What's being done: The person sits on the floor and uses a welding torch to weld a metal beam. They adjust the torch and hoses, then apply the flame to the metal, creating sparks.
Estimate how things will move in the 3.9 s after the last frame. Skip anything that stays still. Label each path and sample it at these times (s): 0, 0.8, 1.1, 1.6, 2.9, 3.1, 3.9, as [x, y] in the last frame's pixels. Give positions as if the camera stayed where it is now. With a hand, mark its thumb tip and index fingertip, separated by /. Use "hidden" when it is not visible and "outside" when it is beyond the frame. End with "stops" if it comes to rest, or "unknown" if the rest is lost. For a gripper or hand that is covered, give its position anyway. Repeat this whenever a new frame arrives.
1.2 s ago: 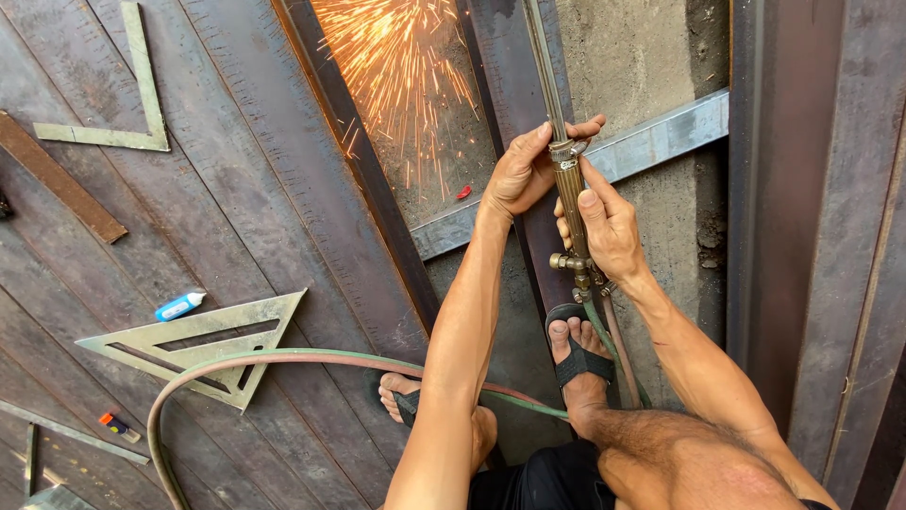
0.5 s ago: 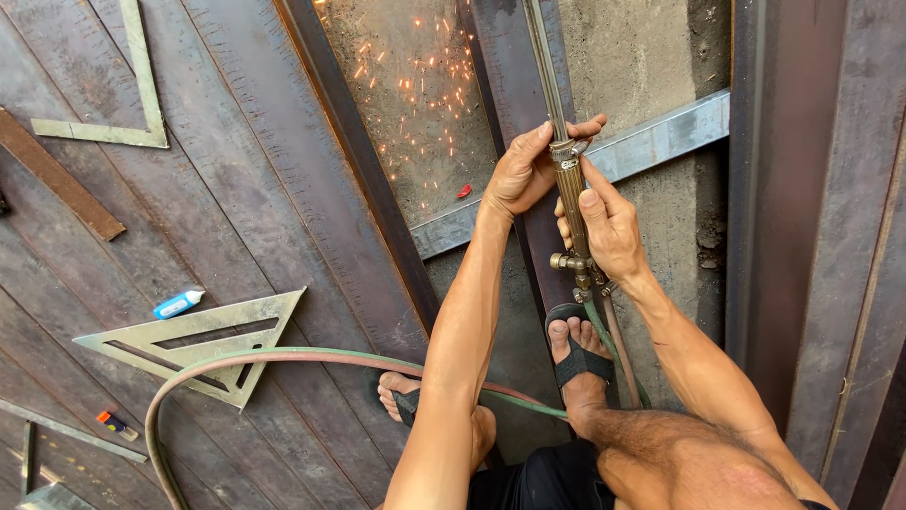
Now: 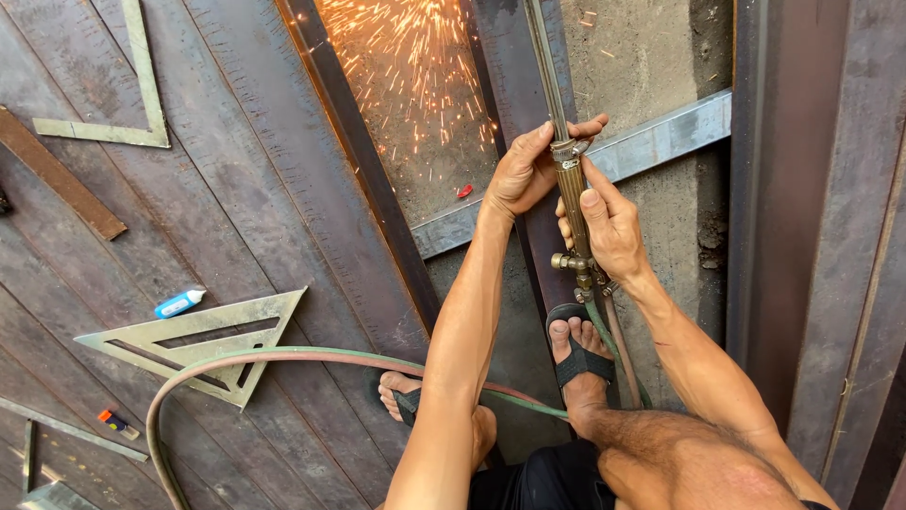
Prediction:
brass gas torch with hoses: [569, 173] [568, 173] [568, 173] [567, 172] [566, 173] [565, 173] [641, 191]
left hand: [552, 121]/[579, 130] [550, 120]/[577, 130] [550, 119]/[577, 129] [549, 120]/[576, 129] [546, 122]/[575, 130] [545, 122]/[574, 129] [537, 142]/[580, 144]
right hand: [589, 191]/[579, 158] [589, 190]/[578, 158] [588, 190]/[578, 158] [588, 191]/[577, 158] [586, 190]/[575, 157] [585, 190]/[574, 157] [685, 212]/[642, 167]

